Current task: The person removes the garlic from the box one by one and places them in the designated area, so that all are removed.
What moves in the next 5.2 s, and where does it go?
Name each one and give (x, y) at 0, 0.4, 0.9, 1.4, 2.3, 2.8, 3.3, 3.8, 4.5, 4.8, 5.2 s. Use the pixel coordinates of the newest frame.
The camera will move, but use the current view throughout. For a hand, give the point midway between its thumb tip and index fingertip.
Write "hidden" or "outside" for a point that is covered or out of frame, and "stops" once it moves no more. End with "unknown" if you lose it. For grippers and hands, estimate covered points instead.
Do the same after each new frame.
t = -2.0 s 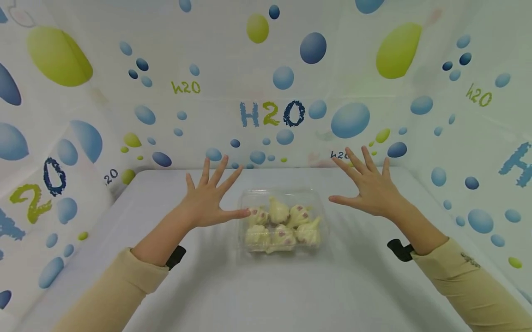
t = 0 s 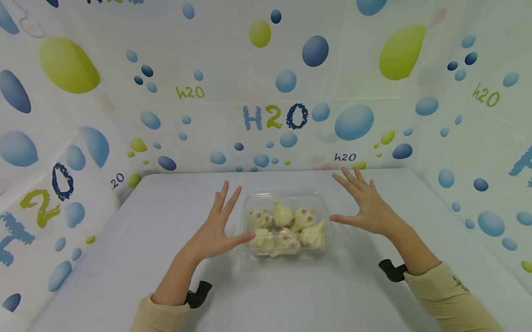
right hand: (327, 196) (322, 200) (315, 205) (309, 211) (303, 223) (301, 228) (301, 228) (302, 227) stops

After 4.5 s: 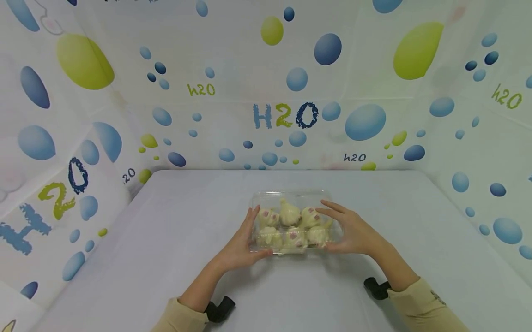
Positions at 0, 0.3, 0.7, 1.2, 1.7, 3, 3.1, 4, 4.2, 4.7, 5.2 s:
clear hinged lid of plastic clamshell box: (294, 217) (295, 215) (296, 211) (295, 206) (294, 199) (299, 184) (296, 182) (294, 165) (295, 161) (292, 167) (293, 175)
right hand: (314, 227) (315, 226) (313, 224) (313, 220) (311, 208) (322, 174) (323, 171) (325, 168) (323, 168) (319, 175) (319, 182)

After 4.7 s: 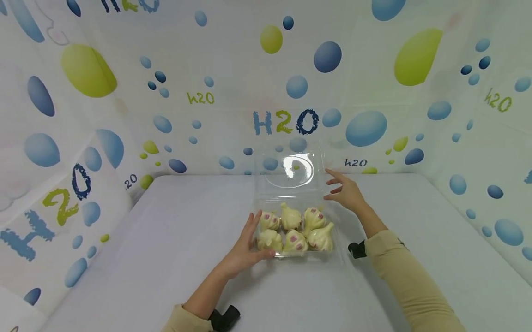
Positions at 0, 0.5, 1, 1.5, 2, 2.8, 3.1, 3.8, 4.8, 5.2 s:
clear hinged lid of plastic clamshell box: (291, 173) (291, 182) (291, 190) stops
right hand: (319, 182) (319, 190) (321, 193) (318, 190) (313, 192) (292, 197) (286, 200) (271, 206) (259, 214) (257, 217)

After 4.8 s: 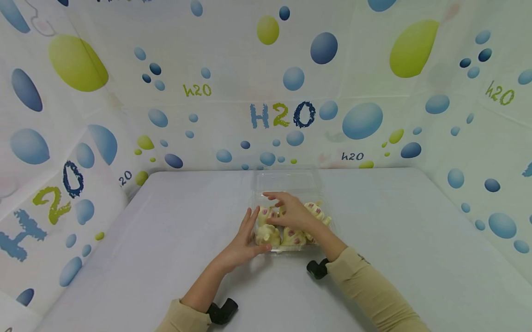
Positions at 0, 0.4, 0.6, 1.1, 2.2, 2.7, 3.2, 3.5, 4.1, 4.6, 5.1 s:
garlic bulb: (268, 215) (268, 215) (268, 215) (267, 214) (271, 204) (278, 200) (286, 199) (292, 199) (304, 195) (317, 192) (328, 189)
right hand: (258, 207) (256, 211) (254, 212) (255, 213) (261, 205) (267, 202) (275, 201) (282, 199) (294, 195) (307, 191) (319, 187)

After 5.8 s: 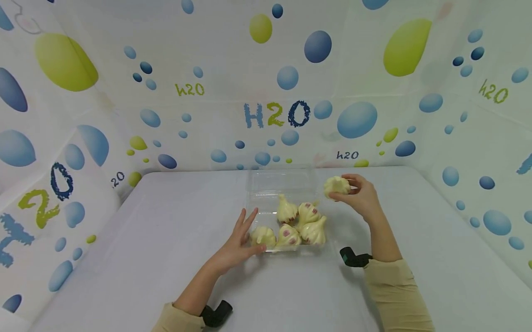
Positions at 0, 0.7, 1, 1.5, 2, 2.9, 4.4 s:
garlic bulb: (338, 186) (343, 194) (343, 199) (342, 205) stops
right hand: (330, 185) (338, 190) (338, 196) (337, 203) (336, 203) (339, 195) (305, 187)

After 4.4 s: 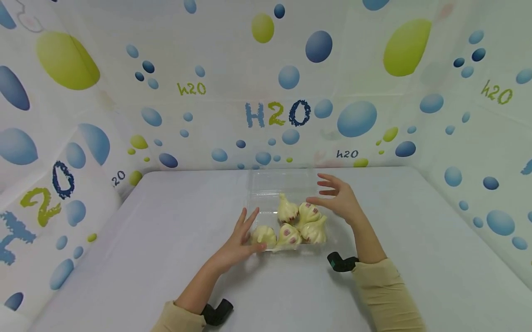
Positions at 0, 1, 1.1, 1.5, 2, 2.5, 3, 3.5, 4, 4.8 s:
garlic bulb: (288, 211) (288, 211) (288, 211) (288, 211) (281, 210) (278, 210) (278, 209) (278, 207) (282, 205) (296, 198)
right hand: (306, 186) (277, 195) (275, 196) (270, 200) (268, 205) (268, 205) (268, 205) (269, 202) (273, 199) (287, 194)

